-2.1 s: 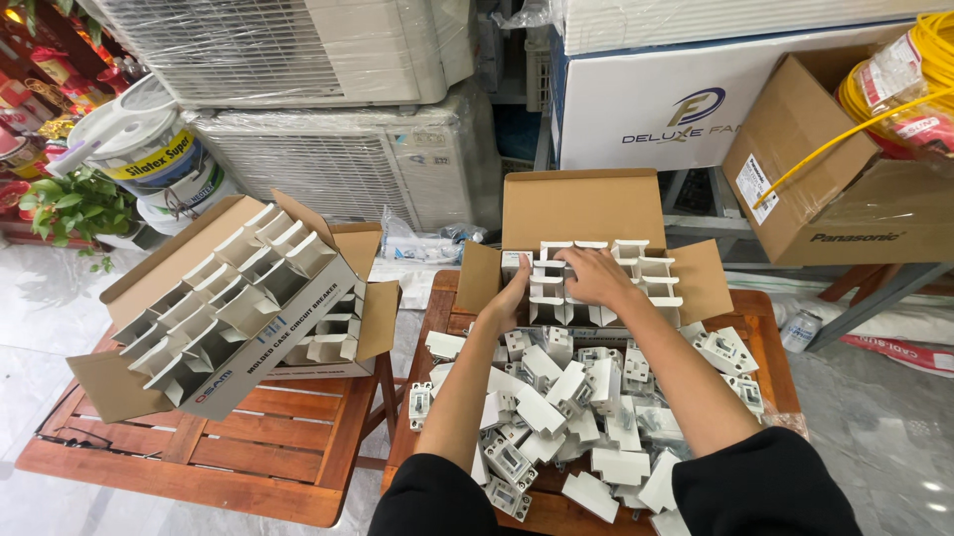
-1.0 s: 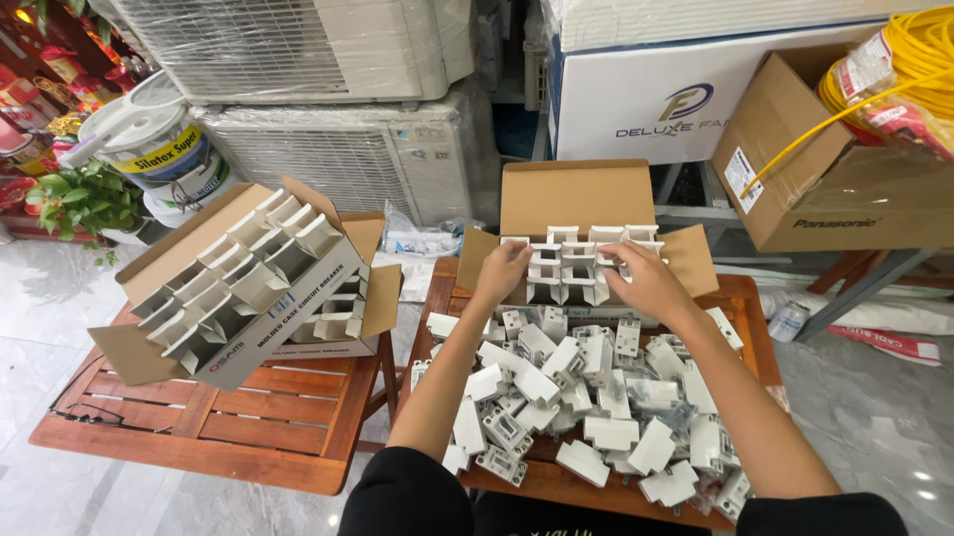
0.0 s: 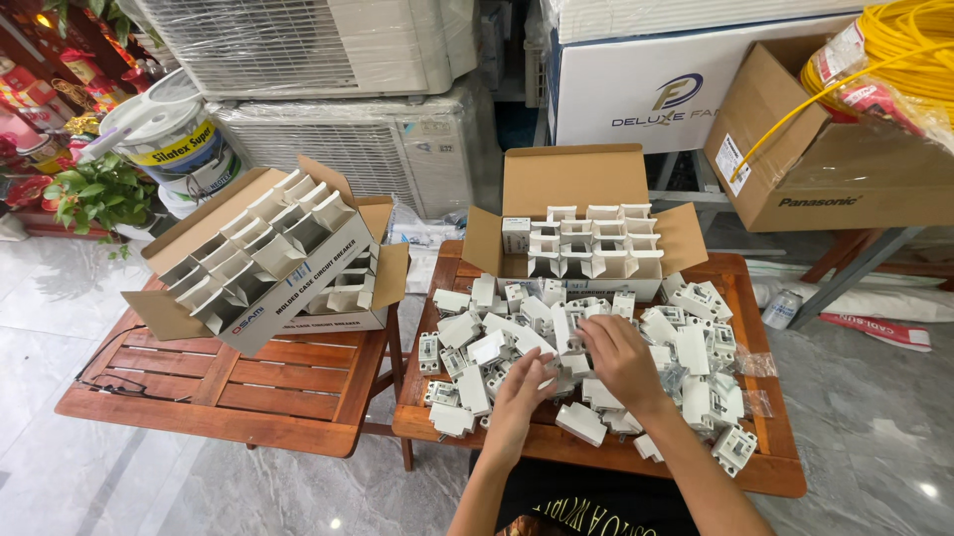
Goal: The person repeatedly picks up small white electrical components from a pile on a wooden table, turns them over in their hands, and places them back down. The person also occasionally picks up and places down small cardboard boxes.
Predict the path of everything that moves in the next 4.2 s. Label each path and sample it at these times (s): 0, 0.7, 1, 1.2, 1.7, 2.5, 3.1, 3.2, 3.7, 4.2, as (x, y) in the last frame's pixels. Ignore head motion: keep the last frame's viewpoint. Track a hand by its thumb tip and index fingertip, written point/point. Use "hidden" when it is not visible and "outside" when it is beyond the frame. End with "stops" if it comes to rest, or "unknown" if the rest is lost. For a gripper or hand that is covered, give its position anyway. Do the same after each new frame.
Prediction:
white circuit breaker: (568, 328) (577, 379) (583, 380) (576, 370) (576, 366) (582, 379) (576, 373) stops
left hand: (539, 366)/(545, 351) (563, 372)/(584, 357) (570, 374)/(588, 359) (556, 363)/(583, 357) (555, 359)/(579, 354) (562, 370)/(585, 361) (555, 364)/(582, 357) (553, 364)/(579, 357) (555, 362)/(577, 348) (558, 360)/(579, 349)
right hand: (579, 333)/(579, 323) (579, 405)/(583, 365) (588, 386)/(588, 369) (606, 373)/(587, 354) (577, 397)/(575, 364) (588, 391)/(586, 363) (579, 402)/(576, 361) (579, 399)/(576, 364) (576, 405)/(588, 363) (577, 403)/(594, 368)

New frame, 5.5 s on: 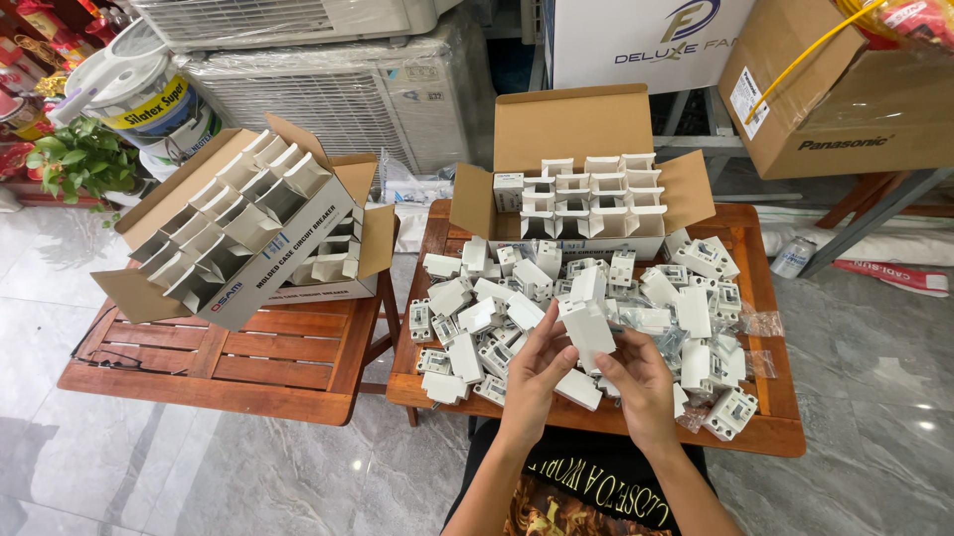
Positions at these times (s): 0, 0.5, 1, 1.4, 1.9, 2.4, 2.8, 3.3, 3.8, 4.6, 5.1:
white circuit breaker: (587, 332) (596, 338) (599, 335) (603, 345) (602, 347) (602, 348) (601, 351) (602, 355) (588, 353) (622, 350) (660, 359)
left hand: (573, 351)/(554, 303) (573, 349)/(575, 316) (604, 383)/(591, 318) (606, 387)/(580, 311) (608, 390)/(577, 313) (611, 387)/(583, 319) (602, 382)/(589, 334) (583, 373)/(584, 342) (606, 376)/(541, 336) (568, 303)/(566, 285) (520, 221)/(525, 225)
right hand: (602, 358)/(610, 330) (595, 370)/(620, 322) (625, 353)/(612, 324) (625, 355)/(605, 324) (623, 357)/(618, 329) (619, 359)/(601, 328) (617, 368)/(608, 325) (614, 378)/(603, 326) (621, 348)/(597, 336) (629, 352)/(626, 335) (671, 360)/(669, 334)

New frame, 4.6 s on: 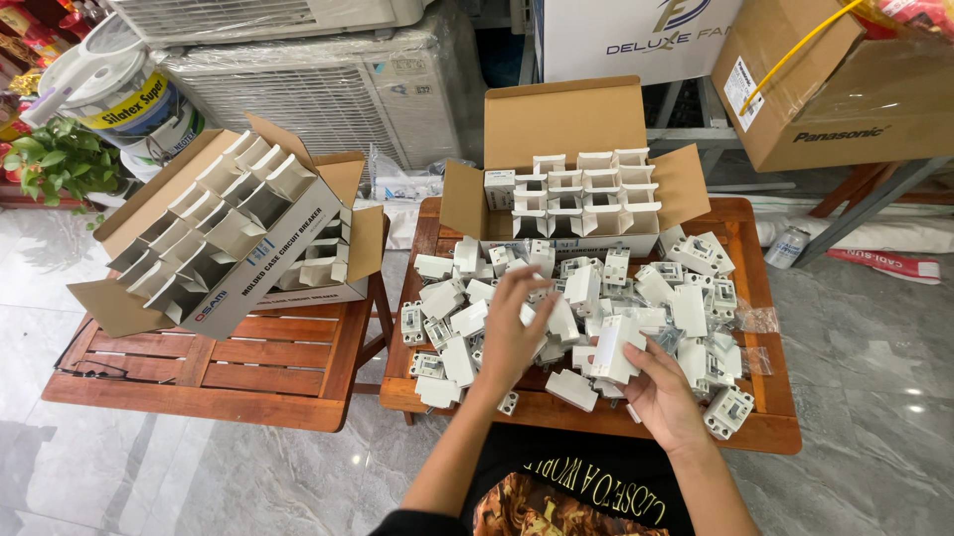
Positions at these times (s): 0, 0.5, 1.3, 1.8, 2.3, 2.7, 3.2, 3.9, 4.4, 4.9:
white circuit breaker: (617, 348) (655, 357) (551, 417) (548, 410) (549, 410) (551, 410) (545, 416) (546, 427) (538, 424) hidden
small white cardboard box: (529, 223) (524, 225) (527, 435) (542, 413) (539, 423) (543, 419) (543, 425) (550, 428) (542, 424) (542, 444)
small clear bag of screws: hidden hidden hidden hidden hidden hidden hidden hidden (578, 343) (578, 375)
left hand: (562, 302)/(559, 283) (512, 217)/(517, 221) (529, 437)/(529, 413) (526, 419)/(526, 394) (537, 439)/(530, 398) (538, 439)/(531, 401) (539, 441)/(531, 402) (546, 445)/(535, 411) (537, 441)/(526, 404) (550, 412)/(517, 370)
right hand: (624, 350)/(621, 332) (666, 358)/(664, 331) (551, 440)/(559, 401) (547, 430)/(548, 398) (555, 429)/(559, 397) (551, 431)/(545, 397) (545, 432)/(546, 403) (583, 405)/(575, 383) (560, 358)/(566, 346) (583, 357)/(580, 353)

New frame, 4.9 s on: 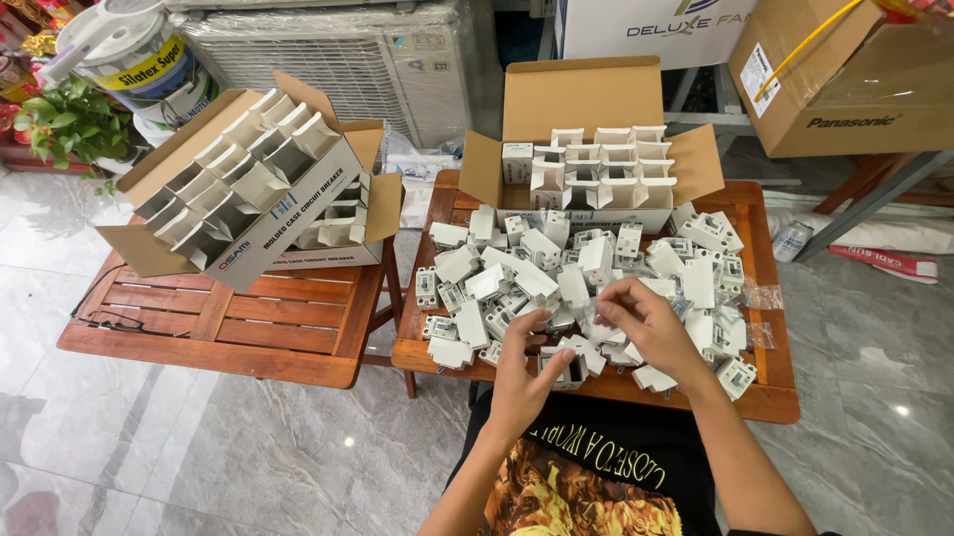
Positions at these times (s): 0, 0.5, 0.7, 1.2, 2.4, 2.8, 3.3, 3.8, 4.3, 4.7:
small white cardboard box: (562, 369) (562, 369) (562, 369) (565, 370) (560, 368) (561, 371) (563, 366) (566, 359) (521, 153) (522, 171)
small clear bag of screws: (596, 320) (584, 347) (587, 355) (566, 357) hidden hidden hidden hidden hidden hidden
left hand: (571, 350)/(539, 312) (571, 339)/(570, 327) (583, 347)/(583, 334) (562, 370)/(562, 342) (551, 380)/(552, 366) (549, 381)/(543, 363) (553, 376)/(558, 375) (560, 373)/(562, 344) (517, 164)/(519, 136) (507, 177)/(519, 160)
right hand: (602, 303)/(599, 300) (596, 358)/(578, 342) (587, 345)/(585, 343) (575, 363)/(574, 345) (579, 393)/(583, 356) (572, 391)/(582, 372) (574, 379)/(567, 371) (577, 380)/(573, 366) (604, 369)/(613, 341) (625, 368)/(628, 345)

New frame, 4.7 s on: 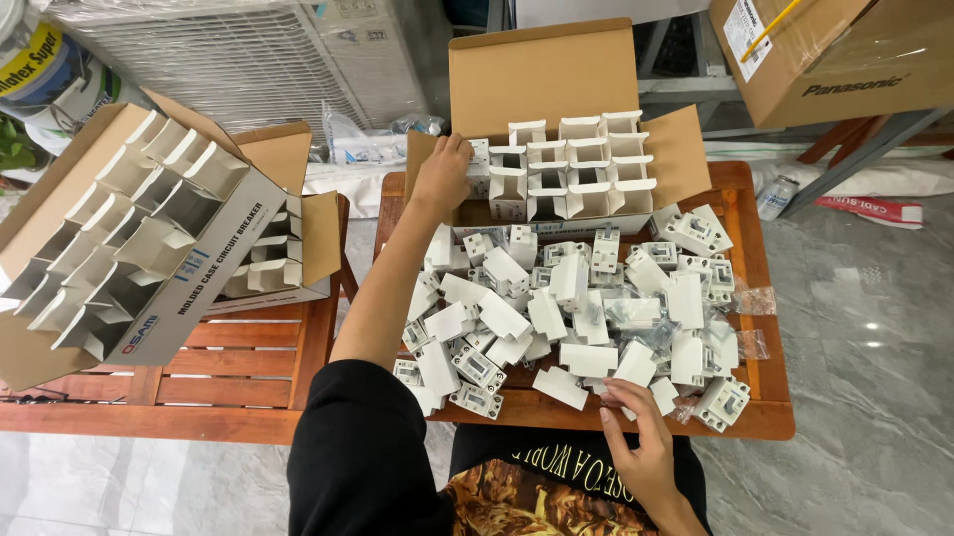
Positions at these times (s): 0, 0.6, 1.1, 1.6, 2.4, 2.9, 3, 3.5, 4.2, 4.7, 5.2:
white circuit breaker: (568, 278) (568, 278) (568, 278) (568, 278) (562, 285) (595, 258) (597, 260) (574, 302) (567, 309) (568, 307) (580, 301)
small white cardboard box: (475, 170) (476, 170) (470, 167) (464, 191) stops
left hand: (460, 178)/(470, 156) (474, 192)/(476, 162) (504, 187)/(494, 170) (504, 235)/(499, 224) (522, 345)/(505, 318) (553, 336)/(534, 291) (571, 334)/(541, 278) (581, 356)/(545, 280) (545, 314)/(552, 283) (540, 299)/(556, 268) (557, 292)/(572, 260)
right hand: (605, 413)/(606, 386) (603, 416)/(599, 394) (607, 412)/(597, 396) (615, 390)/(613, 369) (541, 316)/(558, 272) (607, 279)/(605, 239) (616, 280)/(604, 245) (589, 321)/(590, 258) (576, 319)/(573, 282) (561, 360)/(562, 306) (583, 324)/(582, 305)

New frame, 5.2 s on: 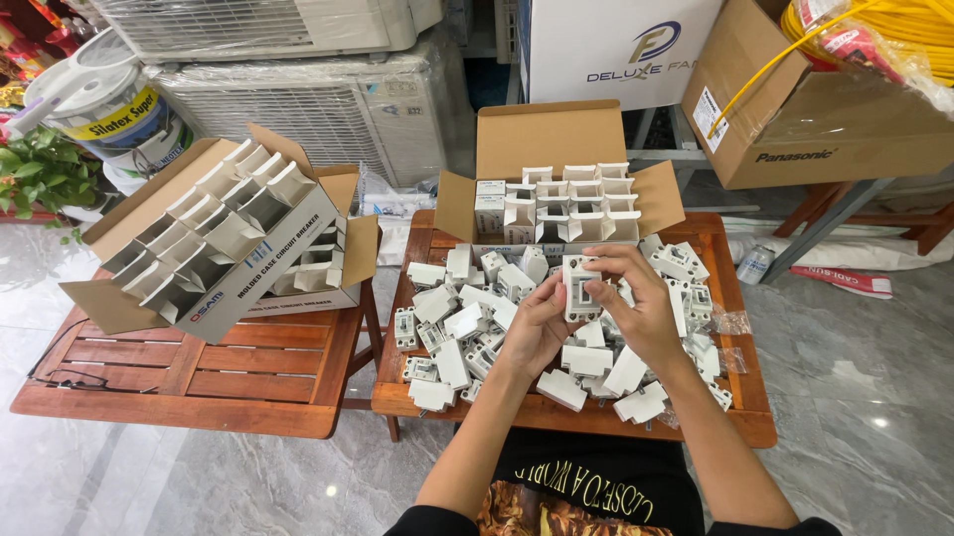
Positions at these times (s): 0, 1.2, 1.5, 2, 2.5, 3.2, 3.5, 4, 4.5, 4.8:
right hand: (584, 282)/(583, 269) (577, 306)/(574, 283) (578, 308)/(589, 256) (581, 306)/(590, 253) (593, 301)/(604, 262) (592, 306)/(599, 267) (584, 311)/(592, 270) (578, 315)/(608, 260) (608, 303)/(595, 266) (607, 306)/(600, 265)

